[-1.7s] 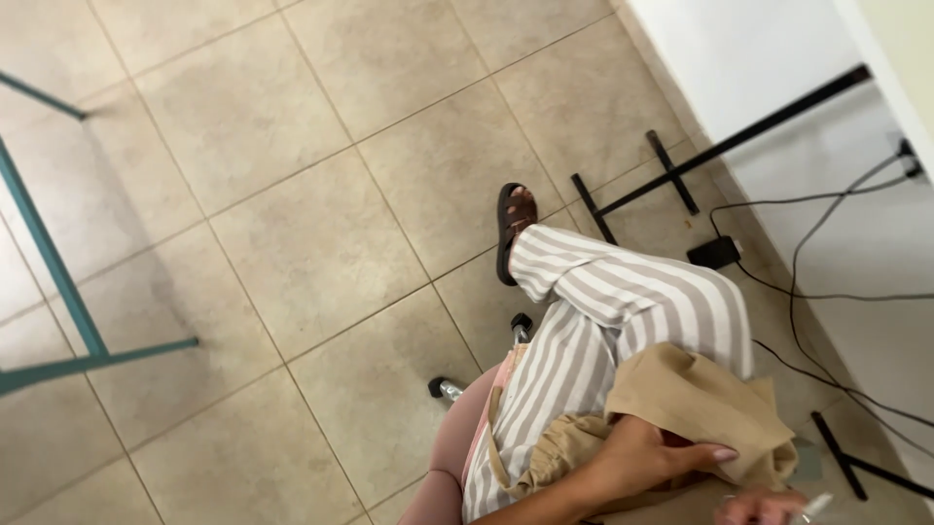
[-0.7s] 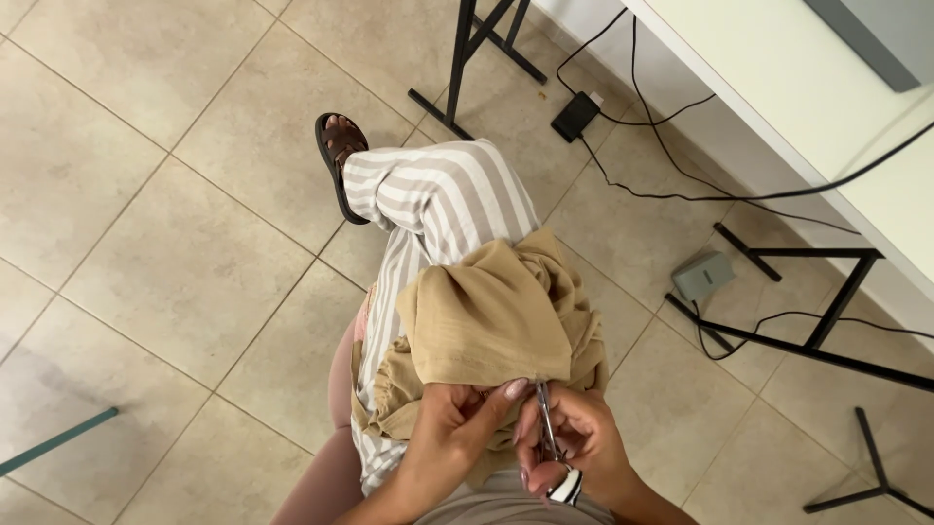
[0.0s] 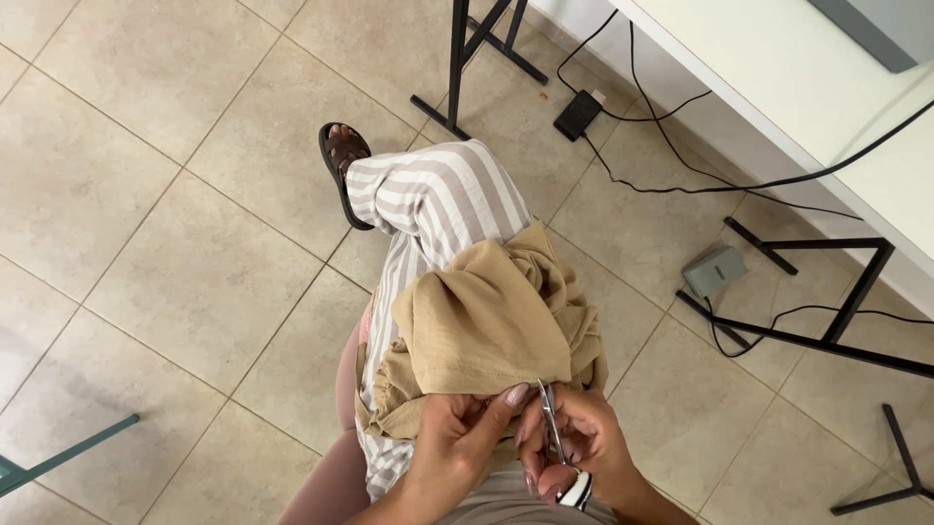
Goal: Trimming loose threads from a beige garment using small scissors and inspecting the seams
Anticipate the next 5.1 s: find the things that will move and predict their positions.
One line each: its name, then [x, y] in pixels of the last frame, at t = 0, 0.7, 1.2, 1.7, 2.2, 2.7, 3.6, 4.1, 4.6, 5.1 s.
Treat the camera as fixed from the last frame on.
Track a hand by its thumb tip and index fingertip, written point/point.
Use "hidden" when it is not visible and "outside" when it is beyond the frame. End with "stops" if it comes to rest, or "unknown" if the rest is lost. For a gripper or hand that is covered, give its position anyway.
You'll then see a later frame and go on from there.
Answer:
small metal scissors with striped ribbon: [552, 430] [553, 427] [551, 431] [555, 425] [556, 426] [561, 427] [591, 431] [537, 464] [529, 455] [526, 434]
left hand: [529, 391]/[527, 441] [533, 390]/[529, 445] [528, 394]/[523, 445] [526, 390]/[519, 436] [526, 388]/[520, 434] [527, 395]/[517, 440] [524, 378]/[527, 391] [508, 342]/[512, 373] [512, 339]/[486, 385] [461, 314]/[464, 340]
right hand: [542, 488]/[528, 440] [543, 482]/[525, 436] [538, 493]/[522, 444] [544, 484]/[525, 439] [541, 484]/[526, 440] [543, 488]/[526, 427] [555, 487]/[556, 435] [533, 469]/[498, 391] [537, 442]/[494, 388] [530, 425]/[499, 396]

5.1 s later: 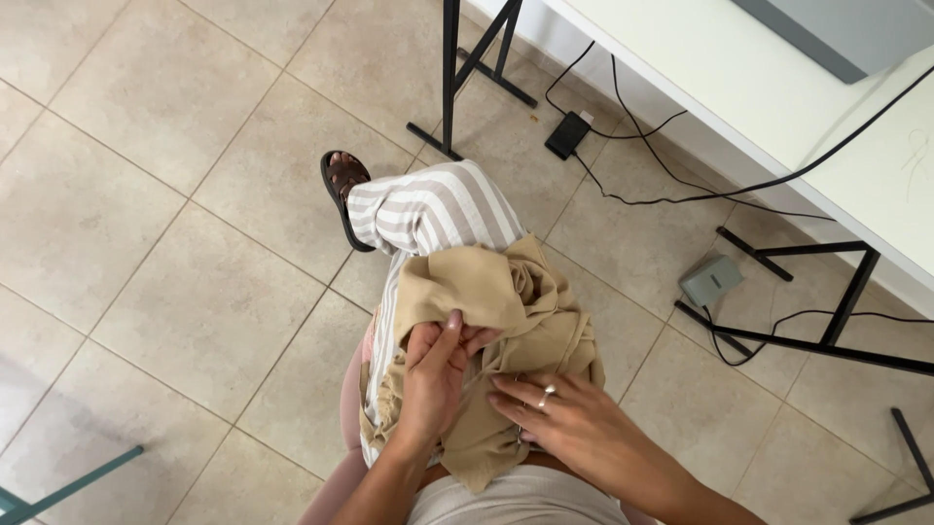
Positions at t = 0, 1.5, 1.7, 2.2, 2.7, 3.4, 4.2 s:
left hand: [455, 318]/[459, 343] [448, 335]/[469, 337] [454, 351]/[433, 351] [524, 372]/[527, 352] [515, 369]/[531, 371] [522, 361]/[532, 367] [503, 347]/[520, 353]
right hand: [527, 427]/[495, 399] [560, 325]/[570, 321] [562, 327]/[559, 313] [567, 346]/[556, 333] [522, 380]/[539, 364] [534, 361]/[549, 355] [530, 389]/[546, 381]

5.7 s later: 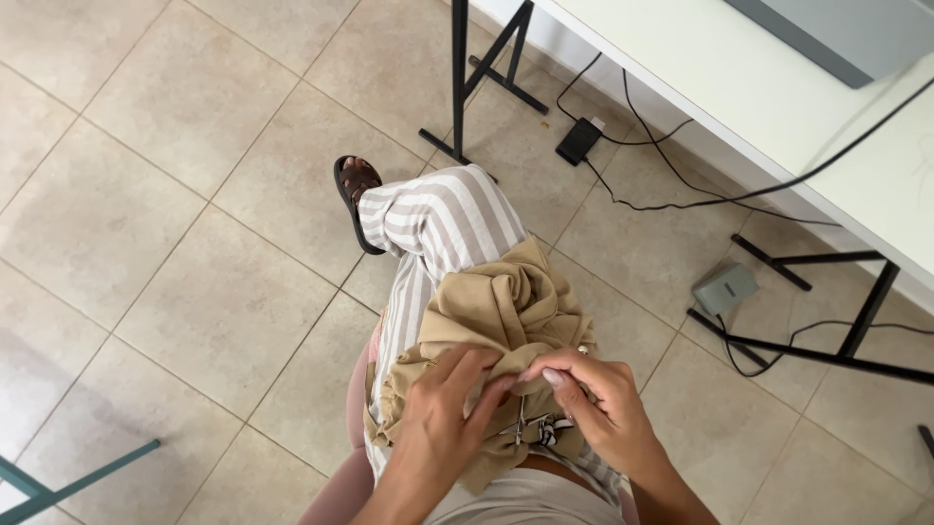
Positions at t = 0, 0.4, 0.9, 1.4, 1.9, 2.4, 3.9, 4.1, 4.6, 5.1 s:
beige garment: [499, 330] [502, 331] [503, 332] [499, 326] [498, 324] [504, 333] [508, 347] [506, 344] [512, 339] [514, 338]
left hand: [509, 382]/[501, 364] [536, 383]/[535, 377] [517, 371]/[519, 371] [522, 377]/[529, 367] [519, 363]/[523, 352] [512, 355]/[512, 360] [509, 347]/[508, 353] [526, 361]/[507, 326] [517, 356]/[499, 354] [529, 358]/[517, 334]
right hand: [551, 375]/[526, 381] [548, 382]/[530, 394] [571, 354]/[555, 367] [561, 338]/[558, 346] [557, 321]/[547, 336] [573, 307]/[567, 314] [560, 317]/[542, 320] [552, 334]/[536, 336] [557, 328]/[548, 321] [571, 305]/[567, 320]

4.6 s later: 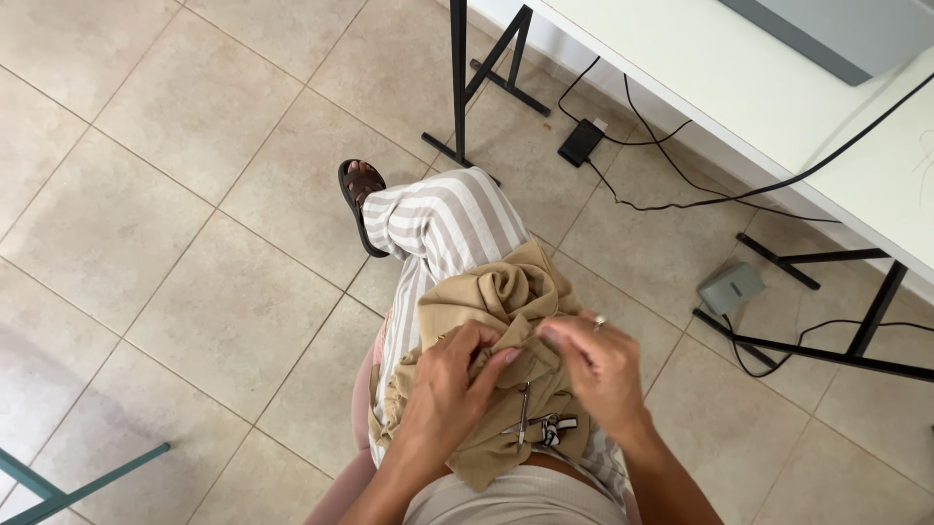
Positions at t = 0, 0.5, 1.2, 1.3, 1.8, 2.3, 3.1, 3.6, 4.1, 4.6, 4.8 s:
beige garment: [511, 338] [512, 338] [509, 352] [511, 353] [522, 366] [508, 362] [518, 338] [551, 354] [537, 354] [506, 374] [494, 384]
left hand: [515, 355]/[498, 354] [527, 357]/[515, 333] [506, 348]/[494, 359] [501, 351]/[496, 381] [541, 344]/[521, 331] [466, 339]/[466, 359] [552, 376]/[558, 365] [496, 361]/[513, 345] [507, 347]/[509, 344] [497, 328]/[513, 332] [472, 341]/[484, 353]
right hand: [555, 327]/[546, 321] [569, 304]/[565, 319] [497, 266]/[492, 269] [499, 266]/[492, 266] [558, 289]/[552, 299] [694, 256]/[677, 264] [618, 330]/[619, 330] outside outside [514, 393]/[521, 331] [507, 364]/[513, 354]

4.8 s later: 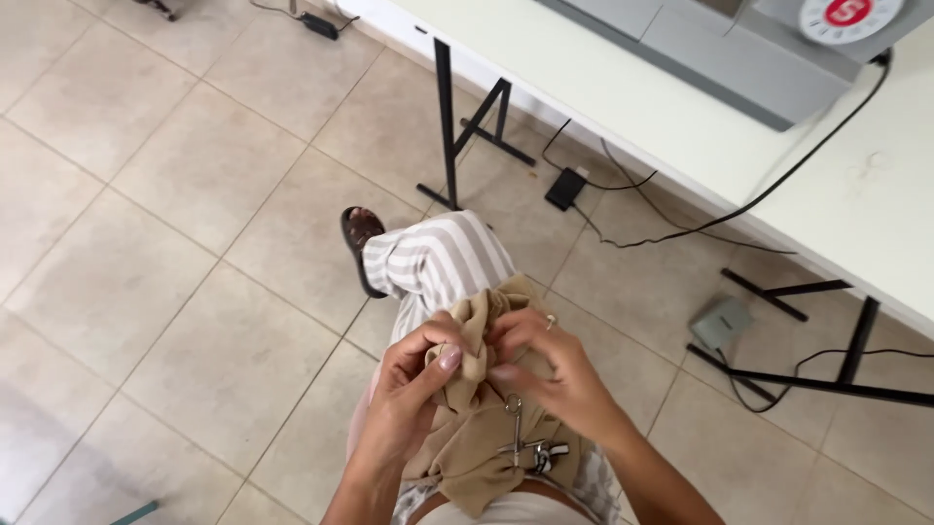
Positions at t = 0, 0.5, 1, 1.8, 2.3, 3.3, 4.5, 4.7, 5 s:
beige garment: [479, 391] [496, 382] [502, 389] [484, 382] [499, 389] [492, 380] [493, 370] [515, 370] [513, 359]
left hand: [456, 349]/[468, 361] [435, 360]/[431, 380] [502, 385]/[521, 382] [452, 329]/[482, 341] [500, 381]/[513, 349] [467, 375]/[443, 369] [470, 339]/[478, 335] [524, 370]/[529, 347] [513, 358]/[513, 343]
right hand: [491, 375]/[496, 366] [564, 315]/[556, 322] [539, 333]/[536, 325] [555, 404]/[553, 409] [599, 378]/[587, 399] [713, 329]/[712, 336] [701, 290]/[689, 306] [922, 172]/[904, 175] [904, 159]/[908, 155]

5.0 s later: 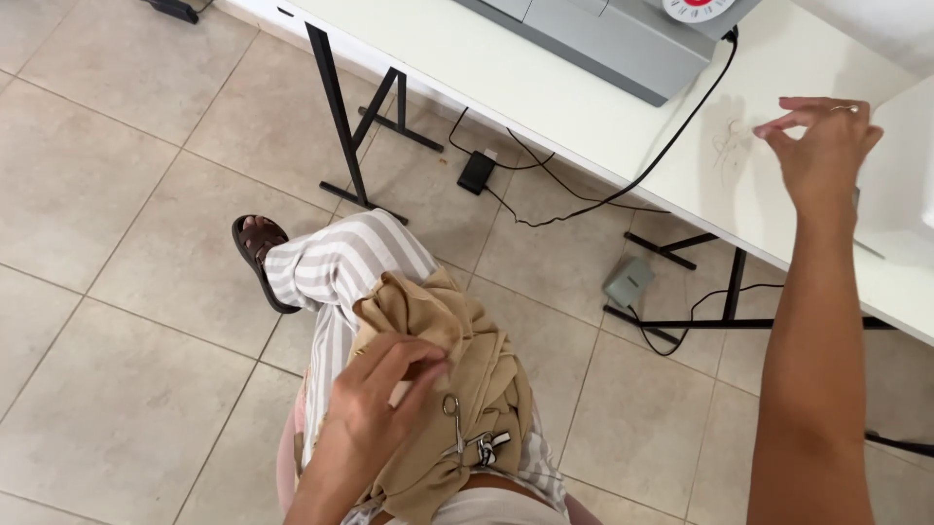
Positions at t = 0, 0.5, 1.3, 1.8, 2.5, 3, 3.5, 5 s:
beige garment: [445, 372] [423, 409] [403, 425] [427, 407] [420, 410] [421, 404] [440, 386] [424, 415]
left hand: [445, 371]/[443, 355] [457, 390]/[457, 372] [437, 460]/[418, 438] [446, 442]/[440, 426] [425, 370]/[419, 386] [387, 368]/[396, 366] [391, 412]/[405, 418] [430, 449]/[416, 418]
right hand: [762, 126]/[765, 123] [464, 400]/[454, 349] [471, 430]/[486, 426] [489, 361]/[489, 365] [453, 387]/[468, 380] [588, 262]/[593, 283] [774, 84]/[780, 93] [504, 385]/[501, 401]

